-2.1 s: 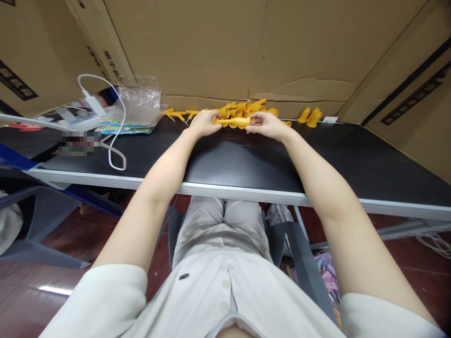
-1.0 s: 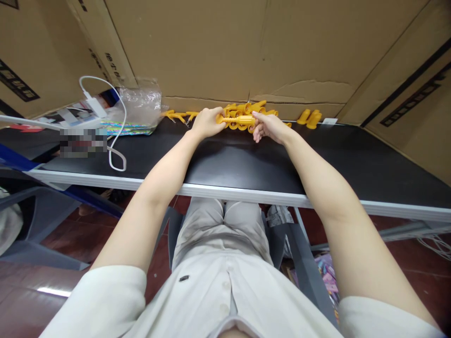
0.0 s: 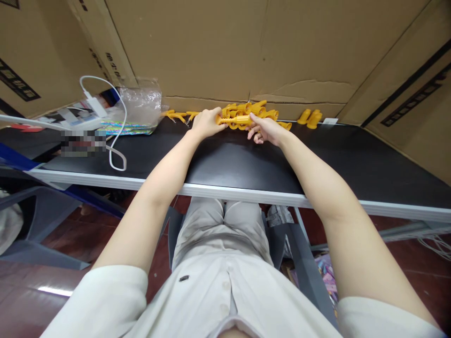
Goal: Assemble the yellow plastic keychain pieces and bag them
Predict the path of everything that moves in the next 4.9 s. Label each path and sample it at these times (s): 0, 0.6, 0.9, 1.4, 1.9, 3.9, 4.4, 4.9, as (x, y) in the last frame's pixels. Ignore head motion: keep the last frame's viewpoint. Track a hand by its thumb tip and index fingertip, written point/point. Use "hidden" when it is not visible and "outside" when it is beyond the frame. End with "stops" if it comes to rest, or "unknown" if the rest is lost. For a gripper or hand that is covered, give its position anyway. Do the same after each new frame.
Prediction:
yellow T-handle corkscrew: (223, 120) (224, 120) (226, 120) (225, 121) (226, 120) hidden (234, 86) (230, 104)
yellow plastic sleeve: (242, 120) (242, 121) (244, 120) (245, 122) (244, 120) hidden (253, 88) (238, 105)
left hand: (224, 127)/(221, 118) (224, 127)/(222, 118) (225, 126)/(223, 117) (225, 126)/(223, 118) (226, 126)/(223, 117) (222, 123)/(227, 107) stops

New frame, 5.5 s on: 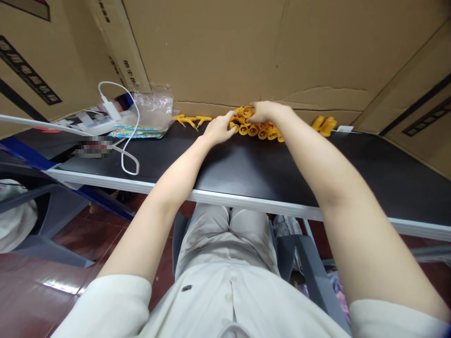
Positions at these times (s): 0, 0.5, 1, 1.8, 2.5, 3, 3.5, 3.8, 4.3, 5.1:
yellow T-handle corkscrew: (203, 119) (203, 119) (203, 119) (203, 119) (203, 119) (203, 119) (203, 119) (203, 119) (199, 116) (199, 110)
yellow plastic sleeve: (326, 131) (326, 131) (325, 125) (323, 127) (318, 129) (315, 131) stops
left hand: (232, 129)/(237, 117) (233, 130)/(237, 120) (232, 129)/(236, 120) (232, 132)/(235, 129) (226, 130)/(228, 131) (198, 135)/(191, 126) (198, 133)/(195, 125) (198, 128)/(195, 122) (206, 118)/(201, 112) (213, 137)/(206, 115)
right hand: (247, 123)/(250, 113) (308, 109)/(312, 116) (312, 135)/(332, 118) (312, 137)/(327, 122) unknown

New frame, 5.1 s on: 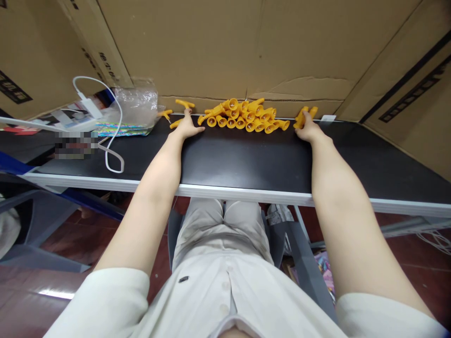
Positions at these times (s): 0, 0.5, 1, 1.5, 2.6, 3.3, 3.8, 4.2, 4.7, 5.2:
yellow T-handle corkscrew: (185, 104) (188, 102) (189, 100) (192, 111) (194, 114) (204, 100) (217, 122) stops
yellow plastic sleeve: (300, 120) (302, 117) (302, 118) (302, 118) (301, 121) (293, 88) (246, 121) (248, 121) (245, 122) (241, 121)
left hand: (202, 132)/(193, 109) (197, 102)/(194, 98) (196, 94)/(194, 102) (196, 116)/(196, 113) (203, 114)/(198, 116) (212, 105)/(207, 104) (213, 127)/(213, 122) (213, 127)/(214, 122) (216, 126)/(216, 120) (218, 127)/(219, 121)
right hand: (295, 132)/(304, 112) (299, 127)/(303, 114) (302, 126)/(304, 114) (302, 126)/(303, 114) (292, 130)/(298, 122) (288, 97)/(291, 89) (246, 127)/(245, 121) (250, 128)/(249, 121) (245, 128)/(244, 121) (235, 128)/(244, 118)

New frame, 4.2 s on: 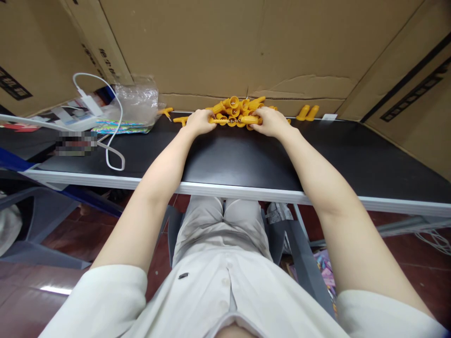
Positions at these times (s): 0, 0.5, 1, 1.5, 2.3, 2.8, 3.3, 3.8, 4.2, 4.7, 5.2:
yellow plastic sleeve: (249, 119) (246, 120) (242, 119) (239, 120) (240, 120) (241, 119) (238, 119) (242, 119) stops
left hand: (214, 125)/(214, 121) (216, 124)/(217, 119) (218, 125)/(220, 119) (218, 124)/(219, 118) (223, 126)/(220, 118) (223, 124)/(220, 115) (222, 124)/(219, 116) (223, 124)/(220, 117) (224, 124)/(221, 117) (226, 126)/(222, 116) (226, 125)/(224, 113)
right hand: (251, 126)/(250, 119) (246, 126)/(245, 120) (235, 127)/(245, 117) (235, 116)/(246, 121) (234, 112)/(245, 122) (237, 110)/(244, 120) (234, 118)/(244, 117) (234, 127)/(237, 116) (238, 125)/(238, 119) (236, 127)/(238, 121) (233, 125)/(241, 125)

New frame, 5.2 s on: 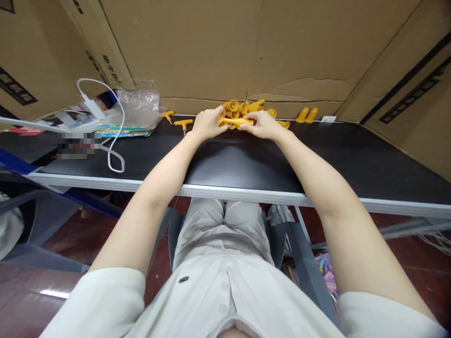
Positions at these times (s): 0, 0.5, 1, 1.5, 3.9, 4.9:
yellow T-handle corkscrew: (225, 120) (226, 120) (232, 103) (269, 89) hidden hidden
yellow plastic sleeve: (245, 122) (246, 122) (255, 108) (282, 97) hidden hidden
yellow T-handle corkscrew: (183, 123) (183, 123) (183, 123) (178, 124) (195, 129) (211, 118)
yellow plastic sleeve: (302, 115) (302, 115) (302, 115) (302, 115) (301, 115) (287, 98)
left hand: (226, 128)/(224, 116) (225, 127)/(226, 116) (219, 121)/(215, 94) (199, 129)/(189, 117) (195, 131)/(192, 123) (207, 123)/(212, 115)
right hand: (233, 128)/(241, 128) (231, 126)/(243, 127) (244, 105)/(250, 107) (259, 94)/(261, 94) (292, 122)/(294, 119) (286, 109)/(288, 96)

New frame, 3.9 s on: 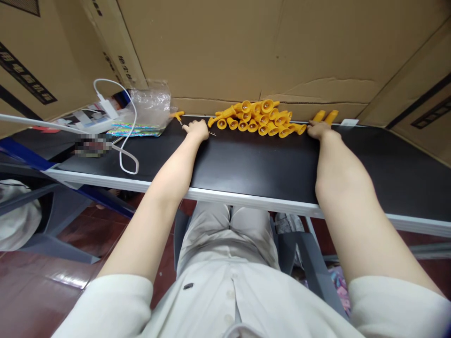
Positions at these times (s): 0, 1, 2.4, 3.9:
yellow T-handle corkscrew: (205, 131) (223, 120) (236, 124) (236, 124)
yellow plastic sleeve: (318, 118) (305, 100) (255, 124) (256, 123)
left hand: (205, 133)/(202, 125) (218, 125)/(223, 117) (229, 130)/(232, 122) (231, 130)/(232, 120)
right hand: (307, 126)/(309, 122) (303, 112)/(305, 98) (252, 131)/(261, 119) (255, 106)/(255, 126)

